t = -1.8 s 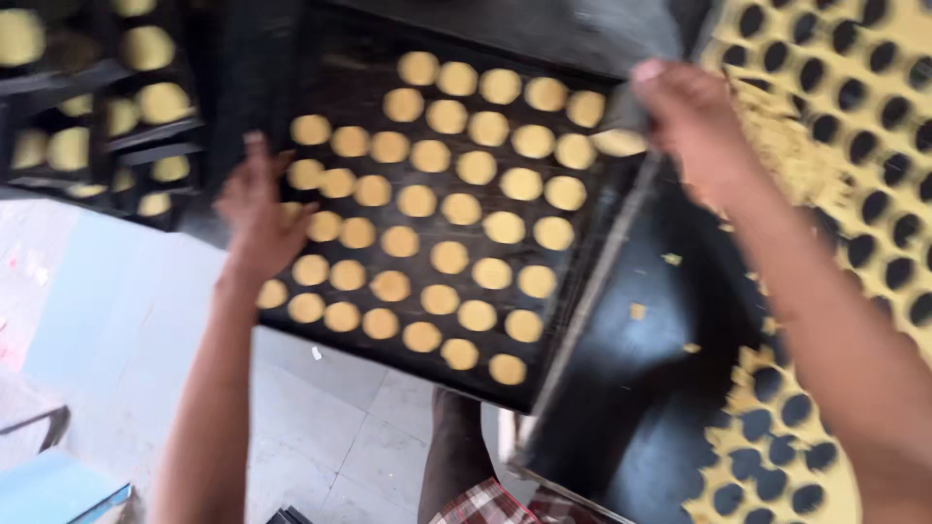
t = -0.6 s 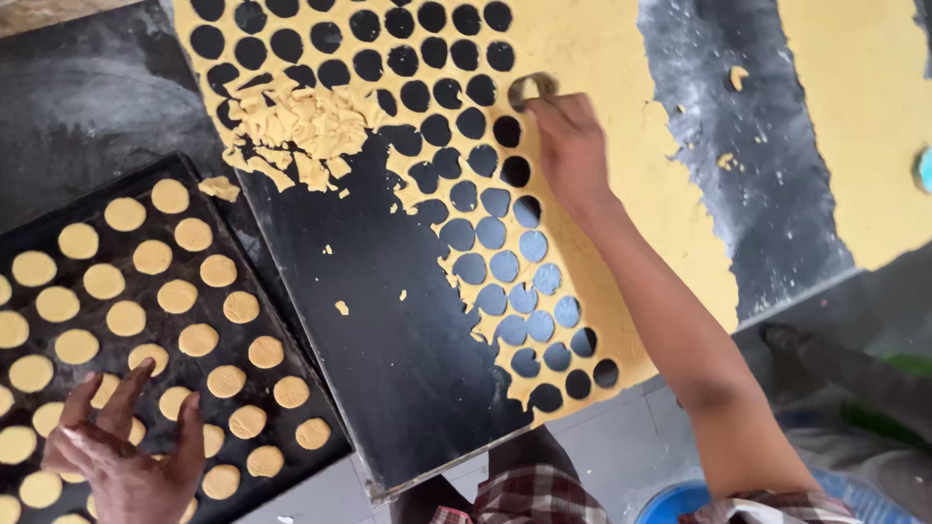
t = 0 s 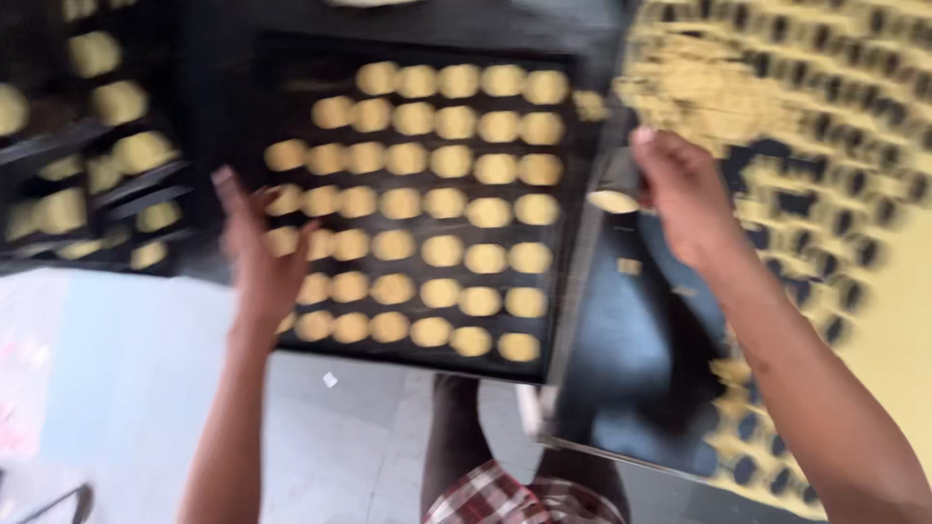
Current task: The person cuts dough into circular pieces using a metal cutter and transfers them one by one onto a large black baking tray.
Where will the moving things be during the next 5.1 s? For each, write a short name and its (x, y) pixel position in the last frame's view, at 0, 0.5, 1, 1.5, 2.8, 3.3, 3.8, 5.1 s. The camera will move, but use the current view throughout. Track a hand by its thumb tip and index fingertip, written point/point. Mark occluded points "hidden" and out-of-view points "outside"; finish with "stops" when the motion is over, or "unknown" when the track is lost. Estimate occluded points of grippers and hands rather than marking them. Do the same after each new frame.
metal cylindrical dough cutter: (617, 180) (384, 76) (844, 516) (860, 492) (417, 85) outside (823, 422) (567, 329)
black baking tray: (415, 208) (415, 208) (415, 208) (415, 208) (415, 208) (415, 208) (415, 208) (378, 206)
left hand: (312, 232)/(221, 179) (325, 141)/(257, 67) (385, 220)/(353, 166) (737, 511)/(783, 464) (362, 107)/(304, 26) (356, 171)/(327, 148) (261, 291)/(230, 272) (238, 249)/(243, 237)
right hand: (645, 140)/(634, 163) (406, 81)/(421, 109) outside (840, 509)/(854, 492) (435, 109)/(442, 118) outside (847, 408)/(832, 418) (604, 318)/(586, 300)

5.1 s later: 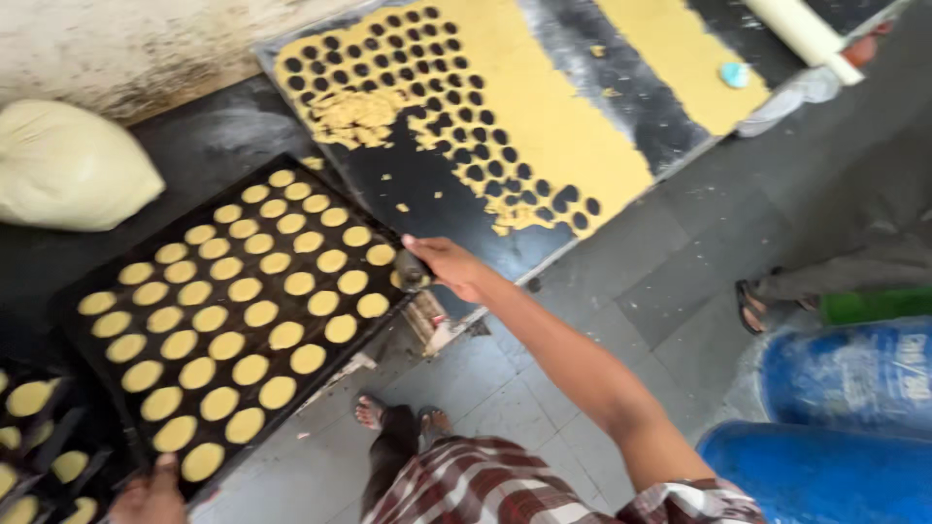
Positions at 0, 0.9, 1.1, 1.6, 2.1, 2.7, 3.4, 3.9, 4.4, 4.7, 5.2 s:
metal cylindrical dough cutter: (412, 269) (19, 315) outside (177, 265) (307, 365) (483, 420) (598, 242) (619, 209) (567, 165) (555, 162) (534, 174)
black baking tray: (240, 317) outside outside outside outside outside hidden hidden hidden hidden hidden
scratched black baking tray: hidden outside outside outside outside outside (217, 429) (332, 272) (332, 262) (354, 257) (354, 257)
round yellow dough piece: hidden hidden hidden hidden hidden hidden hidden hidden hidden (553, 176) (488, 255)
left hand: (163, 462)/(160, 452) outside outside outside outside outside outside (277, 404)/(276, 414) (345, 339)/(294, 365) (459, 275)/(431, 260) (504, 274)/(455, 237)
right hand: (415, 241)/(407, 249) outside outside (165, 224)/(144, 250) (300, 333)/(290, 338) (511, 388)/(475, 392) (638, 222)/(597, 225) (635, 195)/(625, 199) (583, 179)/(573, 170) (554, 155)/(553, 164) (545, 174)/(545, 179)

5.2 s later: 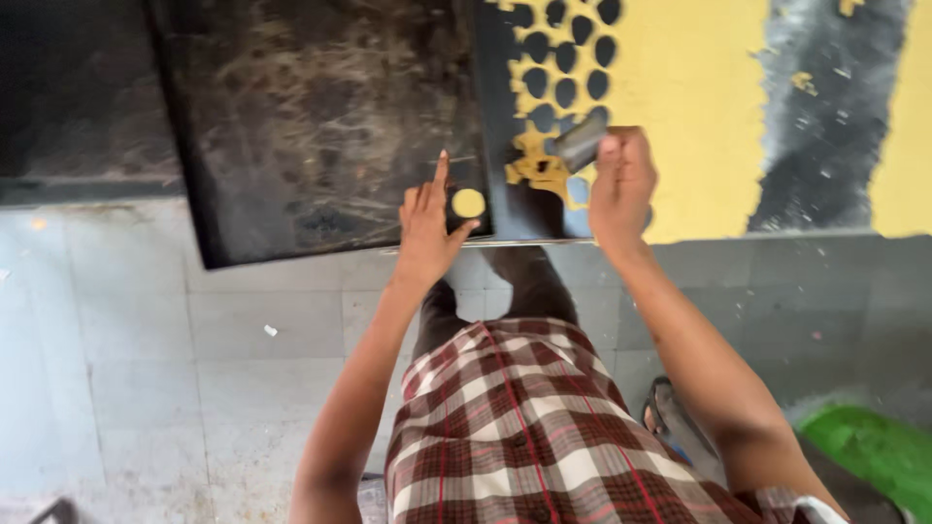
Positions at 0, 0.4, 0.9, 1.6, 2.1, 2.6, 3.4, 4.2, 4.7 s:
metal cylindrical dough cutter: (581, 143) (652, 117) (508, 129) (637, 75) (447, 119) (651, 40) (574, 45) (457, 32) outside
round yellow dough piece: (467, 202) (458, 220) stops
round yellow dough piece: hidden hidden (502, 144) (458, 173) (455, 182) stops
round yellow dough piece: hidden hidden hidden hidden hidden hidden hidden (454, 41) (438, 60)
left hand: (475, 231)/(440, 159) (464, 243)/(432, 169) (443, 214)/(375, 159) (460, 195)/(404, 128) (449, 175)/(377, 116) (445, 170)/(401, 90) (448, 125)/(382, 55) (425, 114)/(344, 52) (439, 89)/(386, 8)
right hand: (594, 151)/(589, 159) (659, 148)/(659, 133) (530, 104)/(529, 116) (645, 102)/(641, 87) (473, 102)/(474, 105) (657, 74)/(654, 58) (590, 30)/(598, 44) (475, 7)/(480, 27) outside

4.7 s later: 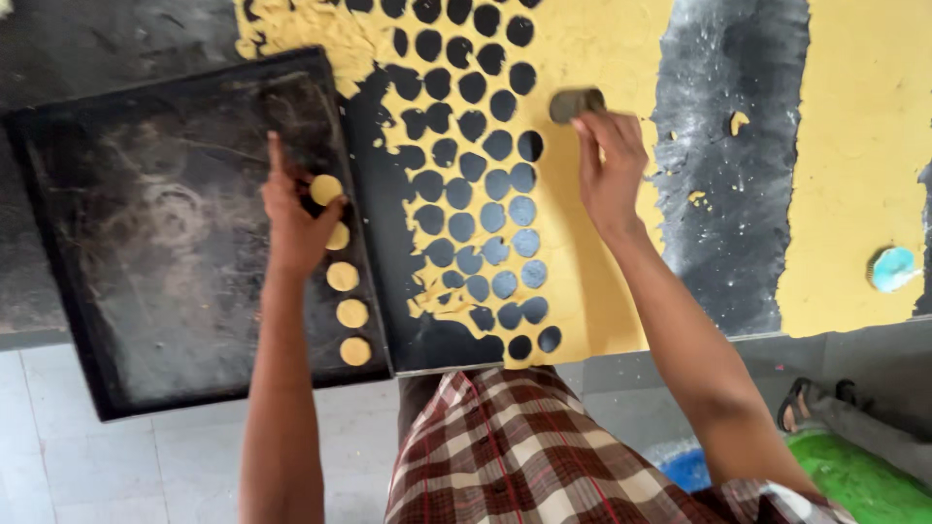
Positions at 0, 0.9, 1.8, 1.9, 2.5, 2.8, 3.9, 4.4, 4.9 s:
metal cylindrical dough cutter: (577, 106) (476, 111) (326, 37) (416, 62) (545, 31) (316, 327) (356, 199) (564, 26) outside
round yellow dough piece: hidden (307, 152) (326, 147) stops
round yellow dough piece: hidden hidden hidden hidden (540, 46) (321, 347) (318, 351) (323, 352) (328, 352)
left hand: (342, 200)/(270, 135) (332, 163)/(254, 94) (322, 137)/(222, 76) (325, 124)/(235, 55) (314, 253)/(214, 210) (336, 362)/(234, 325) (319, 355)/(224, 328) (334, 319)/(264, 279) (299, 344)/(186, 339)
right hand: (575, 131)/(569, 123) (497, 107)/(499, 107) (347, 31)/(362, 48) (434, 49)/(442, 60) outside/(550, 26) (312, 309)/(319, 304) (363, 180)/(368, 185) (571, 24)/(569, 31) outside

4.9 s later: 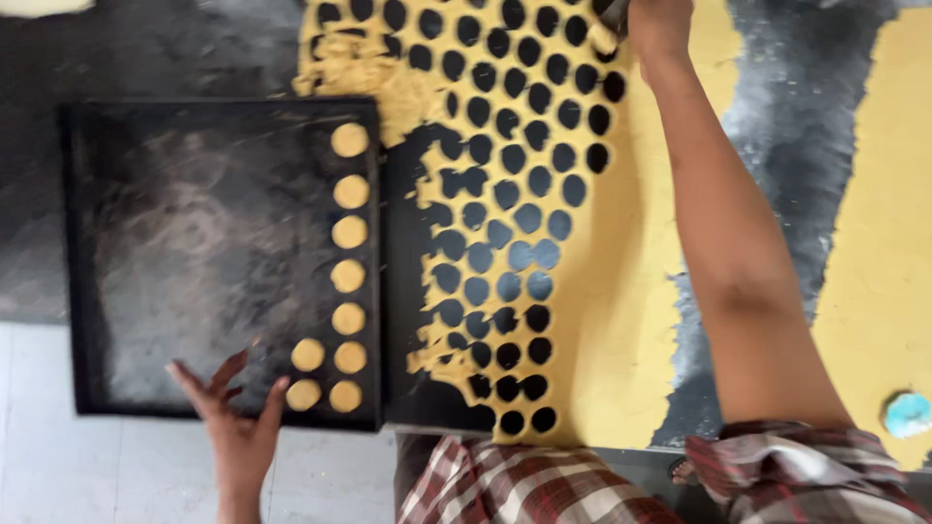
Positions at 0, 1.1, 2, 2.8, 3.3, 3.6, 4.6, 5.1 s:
metal cylindrical dough cutter: (612, 20) (555, 279) (505, 124) (700, 63) (455, 168) (312, 230) (409, 208) (466, 196)
round yellow dough piece: hidden hidden (497, 140) (313, 308) (334, 304) stops
left hand: (286, 377)/(173, 355) (338, 334)/(341, 291) (263, 283)/(247, 259) (318, 314)/(307, 295) (307, 329)/(280, 296) (325, 309)/(305, 277) (350, 323)/(298, 267) (345, 245)/(291, 207)
right hand: outside (579, 266)/(570, 281) (517, 94)/(509, 103) (717, 75)/(718, 87) unknown

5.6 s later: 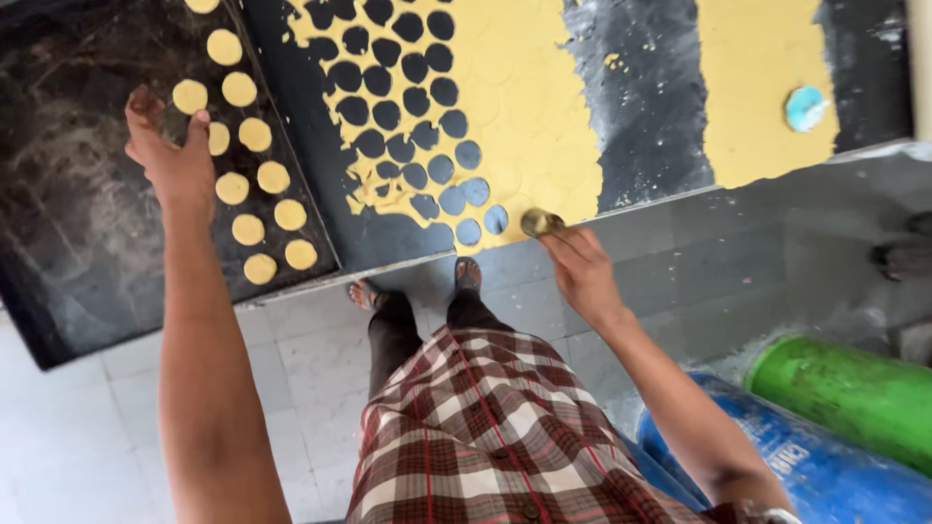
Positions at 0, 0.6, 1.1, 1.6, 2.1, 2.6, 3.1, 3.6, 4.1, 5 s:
metal cylindrical dough cutter: (540, 224) (330, 236) (454, 209) (510, 174) (234, 185) (499, 149) (179, 181) (496, 127) (382, 123) (484, 82)
round yellow dough piece: hidden hidden hidden hidden hidden hidden hidden hidden (395, 149) (184, 163)
left hand: (205, 123)/(145, 91) (212, 275)/(192, 258) (243, 274)/(225, 260) (207, 280)/(183, 264) (230, 250)/(201, 232) (206, 238)/(178, 217) (184, 227)/(156, 207) (194, 205)/(183, 193) (167, 204)/(152, 193) (196, 200)/(135, 169)
right hand: (553, 248)/(543, 233) (336, 217)/(343, 224) (458, 221)/(462, 215) (507, 158)/(508, 173) (242, 181)/(262, 186) (510, 165)/(504, 156) (188, 162)/(218, 172) (493, 141)/(494, 132) (379, 88)/(390, 115) (489, 84)/(485, 83)

